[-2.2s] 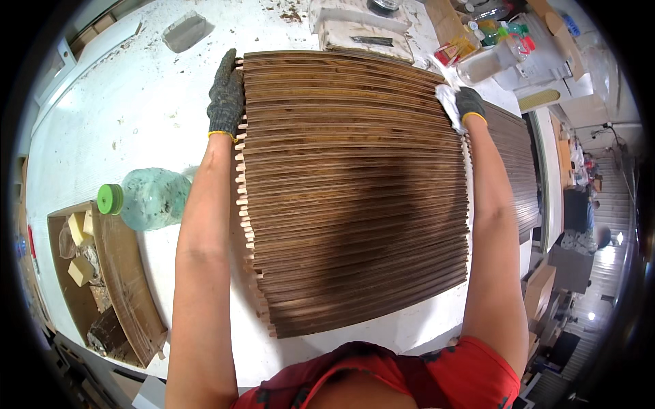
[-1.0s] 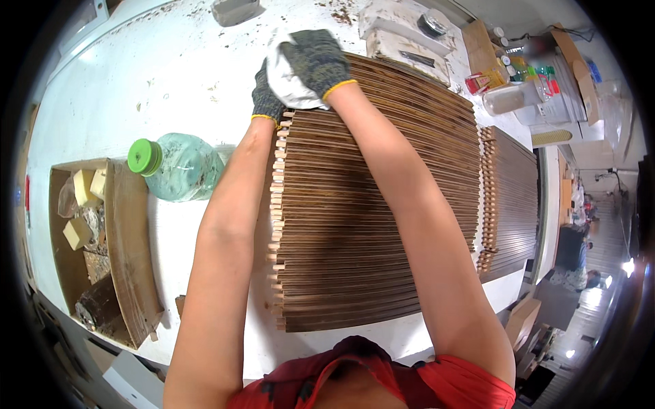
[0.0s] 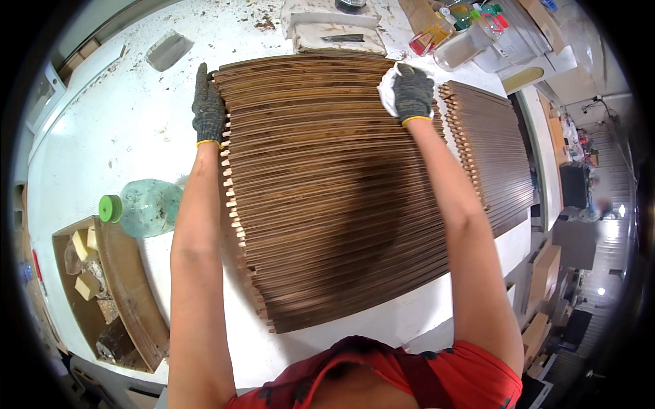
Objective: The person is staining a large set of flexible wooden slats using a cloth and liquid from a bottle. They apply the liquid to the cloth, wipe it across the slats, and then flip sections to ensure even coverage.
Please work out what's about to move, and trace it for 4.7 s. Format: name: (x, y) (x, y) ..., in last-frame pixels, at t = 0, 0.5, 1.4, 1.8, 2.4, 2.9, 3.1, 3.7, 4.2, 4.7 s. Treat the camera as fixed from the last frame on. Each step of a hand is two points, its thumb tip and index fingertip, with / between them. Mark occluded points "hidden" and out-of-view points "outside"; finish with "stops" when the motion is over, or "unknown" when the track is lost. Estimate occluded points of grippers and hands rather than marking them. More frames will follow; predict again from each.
white cloth: (392, 90) (258, 100) (364, 98) (222, 156) (397, 116) (225, 188) (417, 162) (236, 171) (432, 178) (241, 252)
left hand: (211, 83)/(203, 68) (220, 83)/(217, 67) (225, 108)/(217, 91) (209, 127)/(223, 109) (224, 105)/(214, 88) (206, 113)/(214, 104) (211, 133)/(223, 127) (202, 145)/(217, 125) (222, 182)/(221, 163) (186, 177)/(203, 161)
right hand: (398, 77)/(398, 67) (264, 100)/(262, 82) (371, 103)/(373, 85) (226, 129)/(222, 101) (399, 118)/(413, 106) (246, 165)/(246, 143) (425, 163)/(433, 149) (224, 202)/(223, 169) (423, 178)/(448, 165) (249, 247)/(241, 215)

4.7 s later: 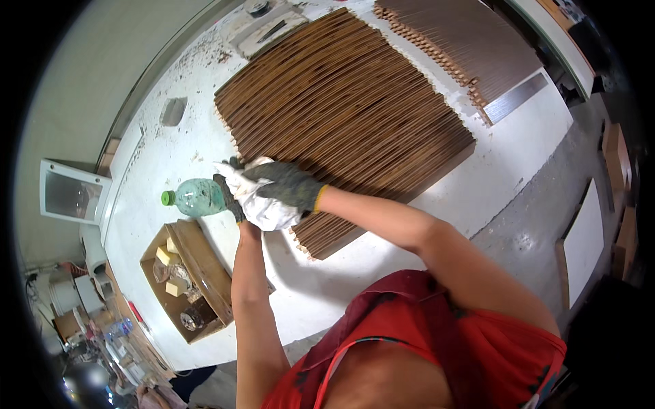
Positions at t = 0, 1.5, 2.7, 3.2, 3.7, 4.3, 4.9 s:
white cloth: (261, 199) (417, 112) (376, 153) (391, 152) (333, 204) (405, 171) (324, 221)
left hand: (220, 176)/(230, 162) (336, 244)/(307, 198) (337, 237)/(278, 214) (345, 238)/(289, 224) (341, 231)/(290, 223) (342, 234)/(288, 228) (320, 237)/(287, 226)
right hand: (264, 193)/(252, 175) (426, 111)/(424, 100) (391, 149)/(385, 141) (406, 164)/(398, 153) (338, 207)/(336, 201) (408, 162)/(401, 156) (312, 217)/(316, 209)

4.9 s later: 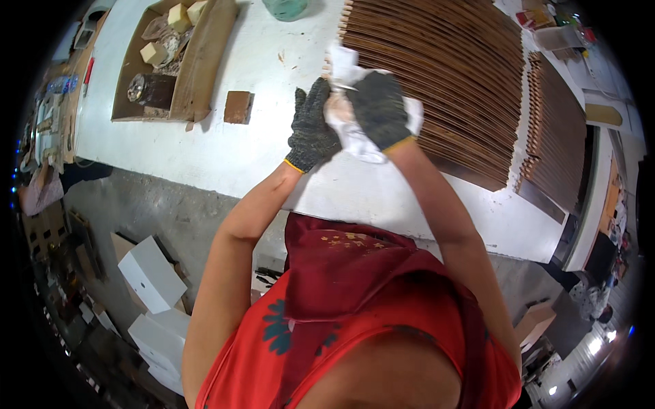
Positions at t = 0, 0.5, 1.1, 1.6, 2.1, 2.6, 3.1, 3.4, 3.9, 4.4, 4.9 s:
white cloth: (356, 107) (451, 138) (361, 100) (438, 125) (410, 96) (399, 100) (397, 106) (503, 153) (439, 117) (476, 150) (435, 136)
long stained wooden slat: (435, 164) (435, 164) (435, 164) (435, 164) (435, 164) (435, 164) (435, 164) (435, 164) (435, 164) (402, 158) (375, 164)
left hand: (341, 115)/(319, 82) (359, 135)/(320, 82) (364, 134)/(332, 82) (355, 136)/(319, 84) (358, 134)/(321, 81) (359, 137)/(324, 83) (350, 130)/(322, 82) (350, 130)/(323, 83) (354, 134)/(326, 94) (344, 138)/(325, 107) (348, 144)/(332, 114)
right hand: (352, 94)/(360, 94) (453, 129)/(455, 117) (350, 94)/(356, 85) (451, 133)/(453, 121) (406, 112)/(401, 98) (398, 107)/(391, 96) (403, 111)/(401, 101) (501, 152)/(504, 147) (455, 130)/(453, 117) (478, 158)/(477, 148) (438, 140)/(437, 134)

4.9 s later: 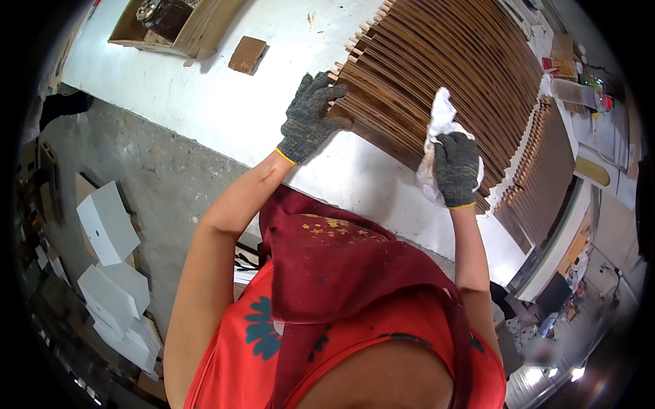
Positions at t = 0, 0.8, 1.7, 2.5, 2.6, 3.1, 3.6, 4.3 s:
white cloth: (438, 141) (371, 98) (402, 120) (444, 163) (441, 160) (348, 123) (451, 161) (382, 105)
long stained wooden slat: (399, 150) (435, 172) (385, 145) (401, 150) (401, 150) (419, 161) (404, 151) (425, 168)
left hand: (351, 125)/(345, 90) (342, 109)/(336, 82) (349, 127)/(340, 96) (346, 119)/(337, 85) (345, 118)/(337, 84) (331, 104)/(315, 78) (361, 104)/(335, 60) (355, 116)/(324, 54)
right hand: (440, 146)/(441, 139) (329, 75)/(337, 69) (405, 122)/(404, 112) (443, 177)/(451, 168) (438, 172)/(445, 162) (334, 88)/(332, 76) (455, 159)/(459, 152) (338, 70)/(344, 64)

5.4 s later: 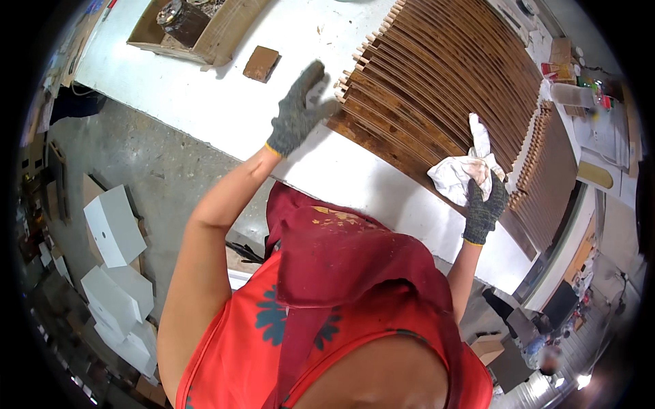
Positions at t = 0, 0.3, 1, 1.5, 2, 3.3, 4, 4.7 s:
white cloth: (466, 169) (428, 155) (491, 216) (468, 208) (466, 207) (413, 186) (451, 143) (433, 133)
green plastic bottle: outside outside outside outside outside outside (405, 225) (396, 219)
long stained wooden slat: (401, 160) (389, 147) (415, 167) (412, 164) (407, 160) (434, 186) stops
left hand: (339, 101)/(319, 65) (343, 129)/(344, 99) (338, 129)/(337, 95) (335, 131)/(333, 87) (334, 134)/(334, 89) outside (408, 201)/(418, 202) (386, 195)/(404, 194)
right hand: (469, 179)/(488, 170) (425, 166)/(446, 151) (494, 229)/(501, 225) (462, 213)/(488, 210) (462, 211)/(487, 210) (409, 198)/(424, 185) (469, 164)/(462, 147) (453, 153)/(448, 138)

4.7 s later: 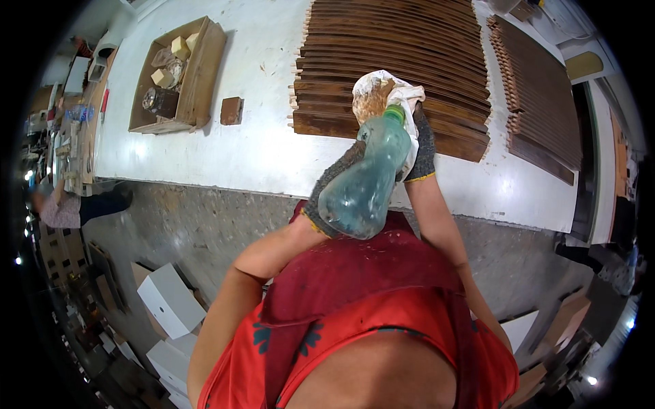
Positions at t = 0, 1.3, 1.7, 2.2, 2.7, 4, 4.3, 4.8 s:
white cloth: (384, 97) (308, 107) (306, 108) (362, 108) (434, 123) (319, 90) (380, 101) (506, 132)
green plastic bottle: (366, 176) (217, 98) stops
long stained wooden slat: (353, 128) (384, 134) (385, 133) (347, 128) (364, 127) (396, 132) (365, 135) (377, 152)
short stained wooden slat: hidden hidden hidden hidden hidden (407, 118) (418, 125) (418, 133)
left hand: (349, 160)/(370, 154) (293, 117)/(293, 110) (294, 118)/(294, 114) (296, 118)/(299, 114) (290, 118)/(293, 117) (316, 131)/(296, 102) (315, 126)/(288, 95) (317, 121)/(283, 91)
right hand: (413, 104)/(399, 94) (308, 133)/(297, 122) (310, 133)/(301, 123) (360, 129)/(358, 117) (425, 135)/(429, 124) (321, 104)/(315, 96) (387, 106)/(388, 95) (520, 132)/(522, 131)

